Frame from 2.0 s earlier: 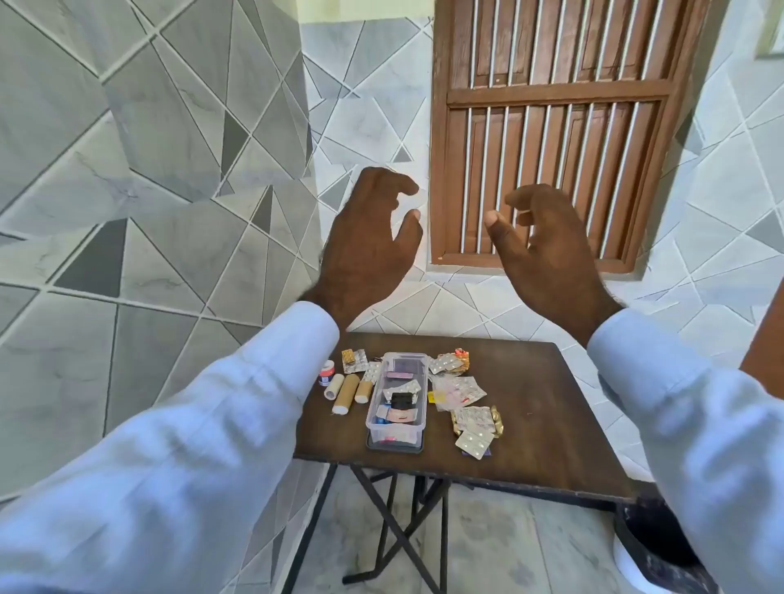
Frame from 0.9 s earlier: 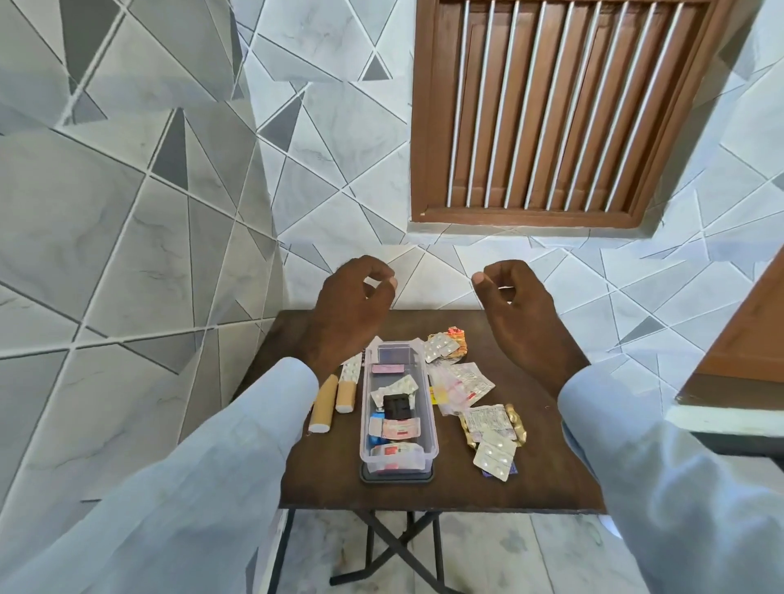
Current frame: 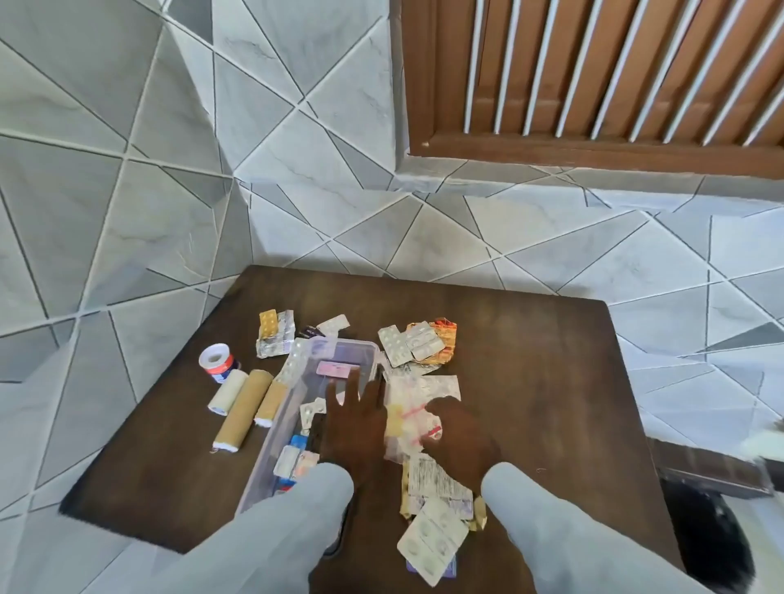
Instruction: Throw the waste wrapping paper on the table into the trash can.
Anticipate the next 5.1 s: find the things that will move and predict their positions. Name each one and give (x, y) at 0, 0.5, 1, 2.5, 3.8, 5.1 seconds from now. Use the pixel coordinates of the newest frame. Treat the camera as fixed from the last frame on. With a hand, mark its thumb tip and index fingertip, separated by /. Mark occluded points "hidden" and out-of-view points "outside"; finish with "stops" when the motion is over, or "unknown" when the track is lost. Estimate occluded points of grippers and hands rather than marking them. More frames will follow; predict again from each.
translucent plastic wrapper: (409, 404) (409, 404) (409, 404) (623, 434) (773, 508) hidden
small yellowish paper wrapper: (393, 421) (393, 421) hidden (569, 402) (733, 486) hidden
left hand: (391, 430)/(388, 395) (398, 415)/(387, 369) (398, 419)/(393, 385) (564, 405)/(566, 412) (729, 480)/(739, 480) (717, 486)/(721, 484)
right hand: (420, 438)/(424, 407) (381, 469)/(399, 418) (390, 440)/(398, 414) (667, 465)/(649, 448) outside (733, 494)/(731, 486)

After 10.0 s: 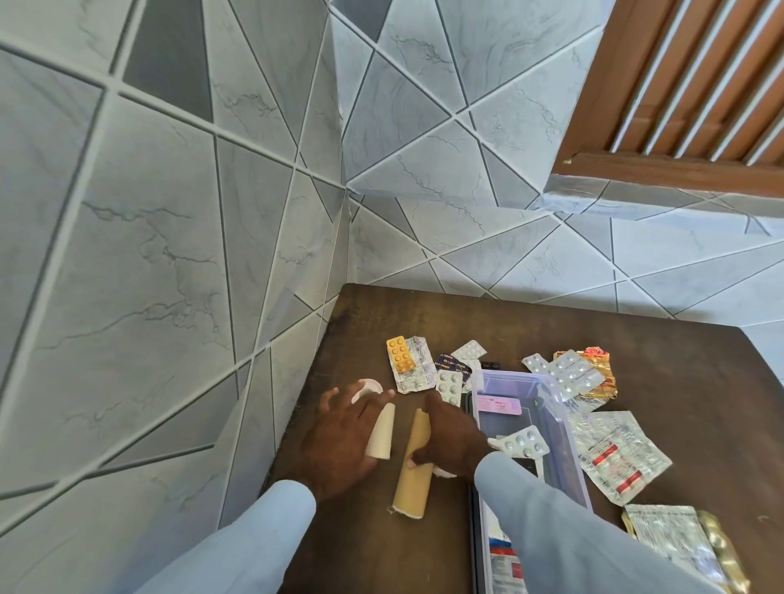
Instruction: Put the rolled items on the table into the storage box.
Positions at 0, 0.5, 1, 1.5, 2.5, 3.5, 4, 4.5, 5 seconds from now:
long tan bandage roll: (416, 465) (565, 418) (545, 435) (537, 432) (544, 433) (546, 434) (548, 436) (554, 441) (568, 457)
white gauze roll: (381, 431) (429, 406) (507, 409) (499, 407) (499, 415) (509, 440) (510, 452) (498, 453) (498, 453)
tape roll with red and blue label: (366, 391) (366, 391) (366, 391) (366, 391) (366, 391) (366, 391) (366, 391) (419, 382) (485, 371)
left hand: (389, 456)/(393, 386) (449, 435)/(435, 364) (510, 435)/(510, 361) (500, 428)/(502, 371) (493, 426)/(493, 377) (516, 455)/(496, 403) (512, 469)/(506, 416) (402, 398)/(383, 364) (494, 388)/(485, 356)
right hand: (407, 462)/(423, 410) (552, 374)/(551, 361) (547, 399)/(536, 381) (541, 470)/(553, 449) (536, 428)/(540, 412) (537, 434)/(541, 413) (536, 438)/(540, 415) (536, 420)/(535, 395) (510, 410)/(523, 358)

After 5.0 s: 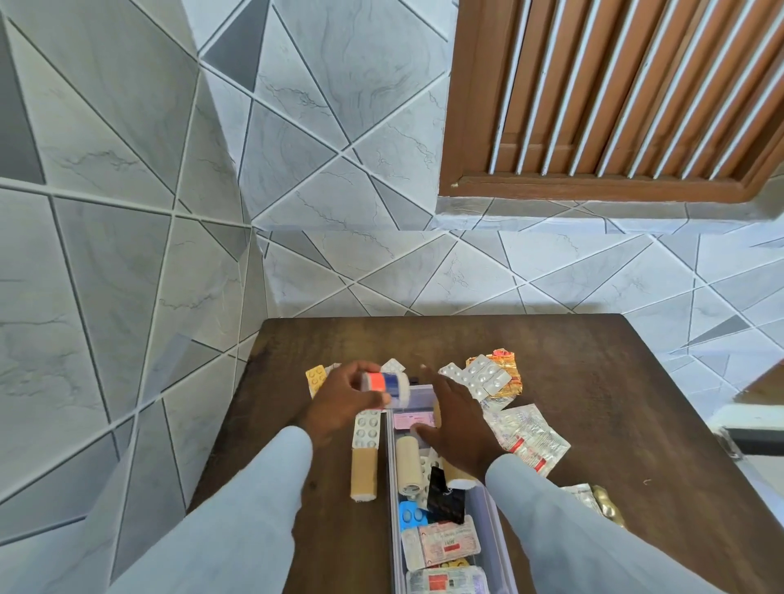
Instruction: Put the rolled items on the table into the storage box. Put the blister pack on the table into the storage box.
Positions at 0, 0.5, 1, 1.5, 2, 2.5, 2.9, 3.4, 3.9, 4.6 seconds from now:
tape roll with red and blue label: (386, 388) (413, 410) (408, 416) (413, 427) stops
short tan bandage roll: (364, 473) (364, 473) (364, 473) (364, 473) (364, 473) (365, 478) (414, 451) (421, 527) stops
left hand: (390, 404)/(382, 374) (409, 417)/(414, 386) (401, 414)/(401, 392) (364, 412)/(368, 401) (371, 461)/(368, 432) (370, 469)/(352, 436) (410, 434)/(410, 411) (397, 466)/(402, 447) (393, 461)/(394, 450) (563, 526)/(566, 509)
right hand: (410, 422)/(420, 370) (417, 422)/(418, 387) (417, 421)/(422, 392) (420, 412)/(427, 384) (481, 452)/(481, 426) (458, 467)/(452, 442) (447, 467)/(449, 415) (425, 557)/(414, 488) (415, 552)/(403, 493) (606, 577)/(629, 534)

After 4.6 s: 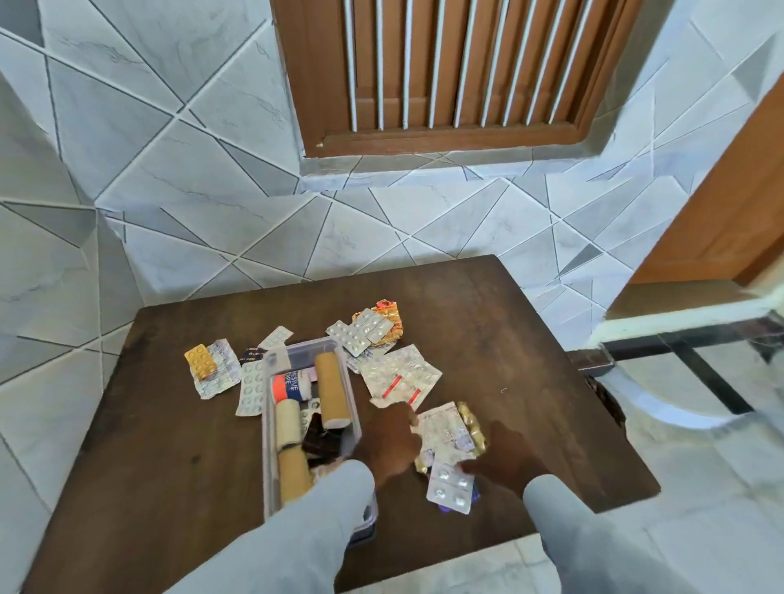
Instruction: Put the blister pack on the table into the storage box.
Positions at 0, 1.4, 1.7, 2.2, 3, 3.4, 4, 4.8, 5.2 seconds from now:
stack of silver and gold blister packs: (448, 451) (454, 448) (450, 439) (389, 390) (323, 471) (329, 486) (322, 489) (335, 489) (335, 489)
purple blister pack: (470, 498) (470, 498) (470, 498) (470, 498) (470, 498) (470, 498) (470, 498) (470, 498) (470, 466)
left hand: (417, 436)/(421, 422) (433, 447)/(418, 407) (443, 452)/(411, 419) (375, 407)/(380, 389) (323, 471)/(304, 436) (316, 501)/(311, 456) (306, 499)/(304, 443) (312, 438)/(316, 424) (391, 397)/(393, 383)
right hand: (458, 470)/(482, 433) (479, 449)/(472, 443) (481, 433)/(471, 428) (415, 394)/(409, 390) (349, 449)/(353, 445) (353, 456)/(358, 441) (332, 495)/(335, 458) (454, 492)/(485, 461) (455, 488)/(482, 469)

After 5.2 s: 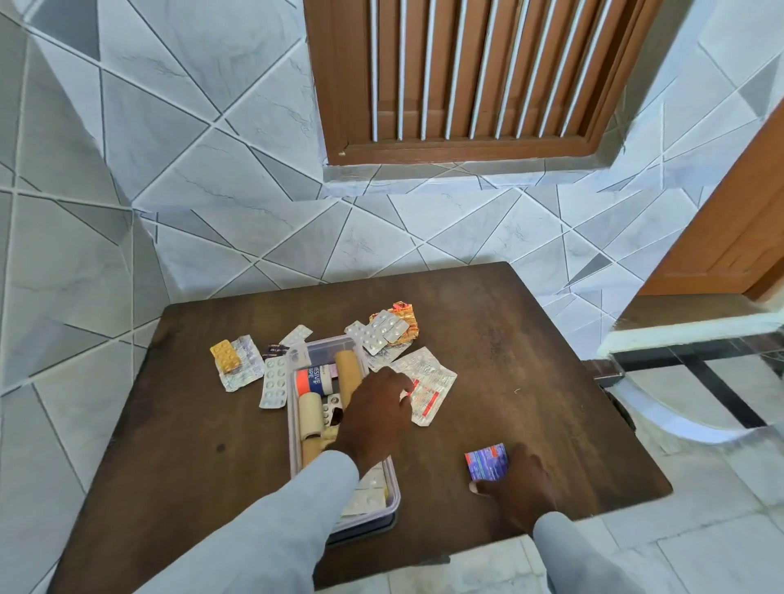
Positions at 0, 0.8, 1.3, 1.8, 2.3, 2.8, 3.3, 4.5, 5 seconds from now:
purple blister pack: (486, 463) (474, 377) (405, 382) (383, 410) (377, 427) (324, 392) (314, 416) hidden hidden
silver blister pack with red stripes: (421, 397) (431, 389) (309, 443) (330, 474) (336, 482) (328, 482) (329, 482) hidden hidden
left hand: (412, 392)/(414, 379) (427, 385)/(416, 376) (288, 466)/(293, 459) (308, 468)/(311, 459) (330, 514)/(334, 433) (308, 460)/(308, 437) (261, 432)/(273, 408) (400, 344)/(375, 316) (399, 317)/(371, 307)
right hand: (471, 485)/(498, 468) (484, 380)/(476, 384) (423, 384)/(412, 387) (400, 406)/(394, 402) (387, 408)/(385, 410) (329, 388)/(327, 385) (330, 407)/(315, 401) (421, 378)/(447, 351) (457, 361)/(462, 344)

